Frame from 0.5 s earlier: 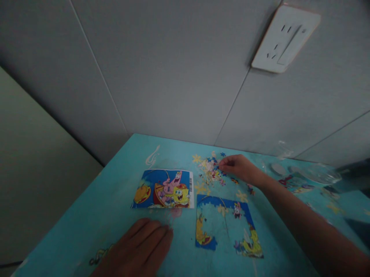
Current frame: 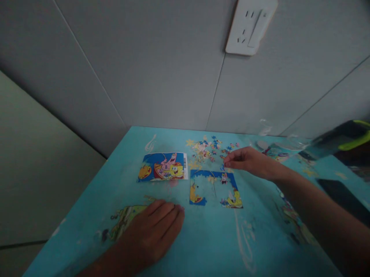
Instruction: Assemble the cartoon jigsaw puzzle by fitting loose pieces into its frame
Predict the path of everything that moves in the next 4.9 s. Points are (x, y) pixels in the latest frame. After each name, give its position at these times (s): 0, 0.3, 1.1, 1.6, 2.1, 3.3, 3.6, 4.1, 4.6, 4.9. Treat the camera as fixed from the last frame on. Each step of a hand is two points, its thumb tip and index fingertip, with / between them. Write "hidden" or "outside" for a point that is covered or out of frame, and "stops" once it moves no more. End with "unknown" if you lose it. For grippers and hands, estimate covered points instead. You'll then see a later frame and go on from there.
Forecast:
blue and red puzzle piece: (223, 165) (231, 185) (214, 202) (209, 202) (209, 203) (206, 202) (206, 202) (207, 202) stops
left hand: (175, 226)/(186, 215) outside/(220, 254) (225, 257)/(227, 238) (220, 250)/(221, 240) (219, 249)/(221, 240) (220, 248)/(221, 240) (220, 249)/(225, 235) (198, 207)/(205, 197) (206, 215)/(213, 205) (206, 214)/(210, 208)
right hand: (226, 166)/(224, 167) (235, 184)/(230, 183) (218, 200)/(214, 201) (216, 196)/(212, 198) (214, 206)/(210, 199) (211, 207)/(207, 203) (211, 207)/(209, 208) (217, 217)/(213, 212) (218, 235)/(215, 232) (217, 235)/(215, 230)

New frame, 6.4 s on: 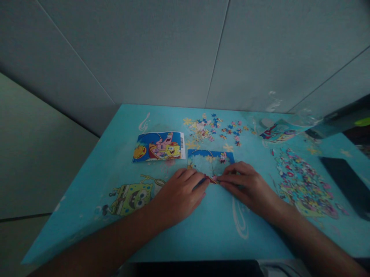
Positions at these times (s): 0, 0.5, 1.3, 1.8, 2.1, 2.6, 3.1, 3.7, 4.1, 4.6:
left hand: (204, 192)/(212, 182) (204, 193)/(211, 183) (205, 195)/(216, 183) (205, 195)/(214, 183) (204, 194)/(213, 182) (203, 193)/(212, 181) (189, 174)/(192, 164) stops
right hand: (224, 183)/(217, 180) (225, 185)/(220, 176) (223, 184)/(219, 180) (225, 186)/(218, 184) (224, 185)/(216, 180) (225, 185)/(213, 183) (241, 166)/(232, 159) (238, 168)/(231, 160) (234, 165)/(229, 155) (234, 165)/(228, 156)

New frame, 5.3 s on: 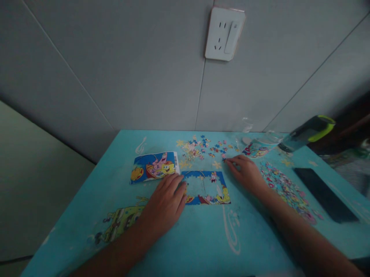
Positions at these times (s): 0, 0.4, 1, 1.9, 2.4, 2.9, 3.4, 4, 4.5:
yellow puzzle piece: hidden hidden hidden hidden hidden (197, 153) (214, 156) (222, 184) (221, 185)
left hand: (185, 195)/(188, 184) (187, 196)/(189, 185) (184, 195)/(189, 183) (185, 197)/(192, 189) (189, 201)/(195, 193) (193, 206)/(199, 199) (193, 206)/(199, 200) (195, 212)/(203, 205) (195, 213)/(204, 205)
right hand: (228, 163)/(225, 161) (224, 156)/(225, 156) (230, 163)/(228, 164) (232, 168)/(230, 167) (222, 160)/(217, 160) (198, 153)/(197, 153) (217, 157)/(216, 157) (226, 182)/(221, 182) (225, 183)/(220, 183)

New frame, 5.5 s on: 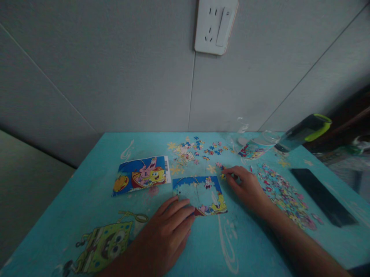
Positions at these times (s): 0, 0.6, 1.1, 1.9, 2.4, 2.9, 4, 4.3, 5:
yellow puzzle piece: (223, 176) (220, 176) (210, 168) stops
right hand: (228, 176)/(222, 174) (225, 176)/(221, 174) (208, 149)/(206, 147) (218, 155)/(215, 156) (219, 165)/(214, 163) (213, 169)/(211, 164) (212, 169)/(208, 167) (211, 169)/(206, 163) (213, 174)/(210, 170)

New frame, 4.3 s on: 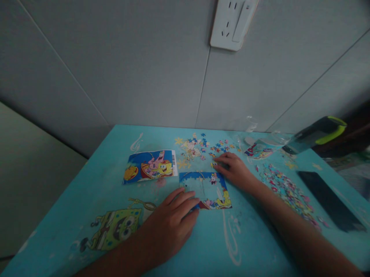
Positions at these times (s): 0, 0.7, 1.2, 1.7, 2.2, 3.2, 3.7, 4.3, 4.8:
yellow puzzle piece: (214, 164) (216, 166) (217, 189) (219, 193) (218, 194) (218, 195) (216, 194) (220, 193) (223, 192)
right hand: (216, 166)/(212, 160) (219, 171)/(216, 167) (219, 193)/(215, 188) (227, 185)/(218, 181) (224, 199)/(217, 190) (224, 197)/(218, 192) (220, 198)/(214, 193) (223, 198)/(215, 188) (223, 197)/(221, 192)

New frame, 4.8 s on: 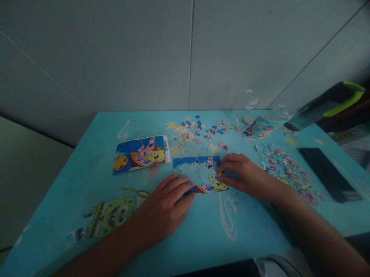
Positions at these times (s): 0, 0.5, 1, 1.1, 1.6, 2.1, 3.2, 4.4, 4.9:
left hand: (188, 203)/(198, 197) (188, 202)/(198, 196) (188, 203)/(198, 196) (188, 203)/(198, 196) (188, 201)/(197, 196) (188, 202)/(198, 196) (188, 202)/(197, 197) (180, 187)/(185, 173) (179, 187)/(184, 175)

